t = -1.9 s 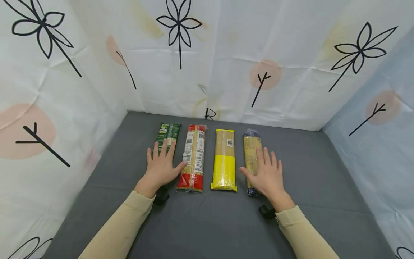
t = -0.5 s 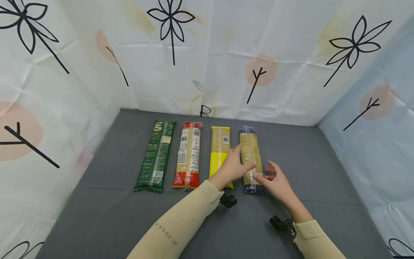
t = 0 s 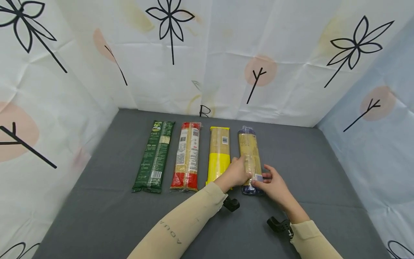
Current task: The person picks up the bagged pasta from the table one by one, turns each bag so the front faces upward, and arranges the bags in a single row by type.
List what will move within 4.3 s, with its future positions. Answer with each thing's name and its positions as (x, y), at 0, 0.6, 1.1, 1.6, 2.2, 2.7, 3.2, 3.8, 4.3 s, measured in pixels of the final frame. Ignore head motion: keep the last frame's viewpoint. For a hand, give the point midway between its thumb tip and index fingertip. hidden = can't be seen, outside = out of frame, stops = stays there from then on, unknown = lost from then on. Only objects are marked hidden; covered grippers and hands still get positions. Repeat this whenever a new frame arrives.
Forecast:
blue-trimmed pasta bag: (250, 159) (250, 159) (250, 159) (250, 158) (258, 152) (247, 145) (239, 148) (238, 148) (238, 153)
left hand: (248, 165) (249, 167) (247, 165) (247, 162) (254, 156) (248, 147) (241, 146) (240, 147) (237, 149)
right hand: (258, 173) (255, 176) (253, 175) (255, 170) (262, 165) (255, 168) (242, 174) (246, 170) (248, 165)

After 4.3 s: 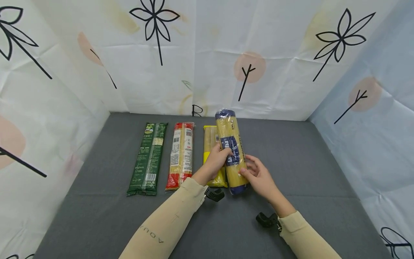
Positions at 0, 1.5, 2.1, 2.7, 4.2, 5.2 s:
blue-trimmed pasta bag: (231, 150) (258, 143) stops
left hand: (231, 147) (256, 165) (256, 164) (255, 163) (242, 155) (207, 155)
right hand: (242, 162) (267, 152) (266, 149) (263, 150) (255, 145) (222, 162)

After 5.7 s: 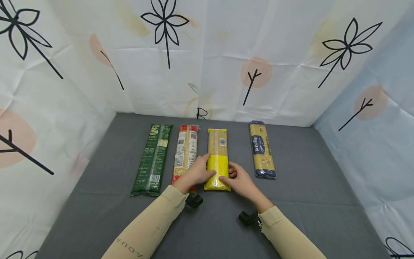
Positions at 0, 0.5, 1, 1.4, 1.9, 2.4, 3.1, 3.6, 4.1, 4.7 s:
yellow pasta bag: (218, 159) (218, 159) (218, 159) (218, 158) (219, 156) (224, 149) (219, 143) (217, 145) (215, 150) (217, 155)
left hand: (212, 162) (212, 150) (212, 144) (212, 144) (211, 142) (215, 136) (216, 133) (211, 136) (208, 137) (209, 139)
right hand: (223, 170) (222, 171) (221, 169) (221, 166) (224, 164) (228, 159) (226, 161) (224, 163) stops

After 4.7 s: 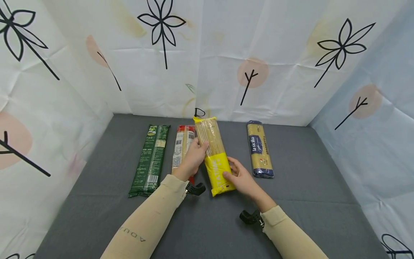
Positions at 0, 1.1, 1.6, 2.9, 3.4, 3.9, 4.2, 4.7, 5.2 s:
yellow pasta bag: (215, 155) (235, 146) stops
left hand: (206, 139) (230, 162) (230, 163) (219, 157) (192, 139) (181, 128) (181, 130) stops
right hand: (223, 165) (240, 152) (242, 151) (235, 150) (211, 155) (190, 168) (187, 171) (187, 174) (191, 175)

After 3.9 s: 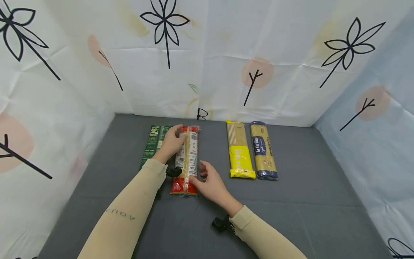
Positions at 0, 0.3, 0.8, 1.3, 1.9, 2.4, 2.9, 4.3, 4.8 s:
red pasta bag: (186, 159) (186, 159) (187, 161) (189, 164) (190, 162) (195, 156) (200, 151) (197, 142) (195, 143)
left hand: (184, 129) (184, 131) (184, 133) (183, 133) (182, 128) (185, 122) (186, 119) (183, 129) (178, 127)
right hand: (194, 170) (190, 173) (191, 176) (194, 177) (194, 172) (198, 169) (206, 161) (206, 160) (205, 164)

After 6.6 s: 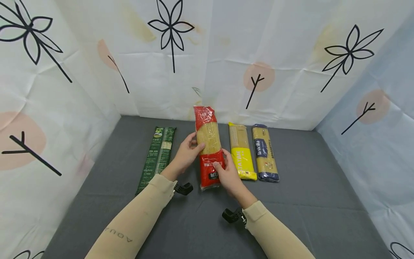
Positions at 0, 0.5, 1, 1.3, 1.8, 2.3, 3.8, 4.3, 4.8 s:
green pasta bag: (157, 161) (157, 161) (157, 161) (157, 161) (157, 161) (157, 161) (165, 166) stops
left hand: (201, 137) (207, 151) (209, 151) (209, 151) (207, 152) (194, 150) (161, 139) (158, 136) (158, 132)
right hand: (216, 155) (218, 154) (218, 154) (216, 156) (215, 156) (211, 152) (169, 173) stops

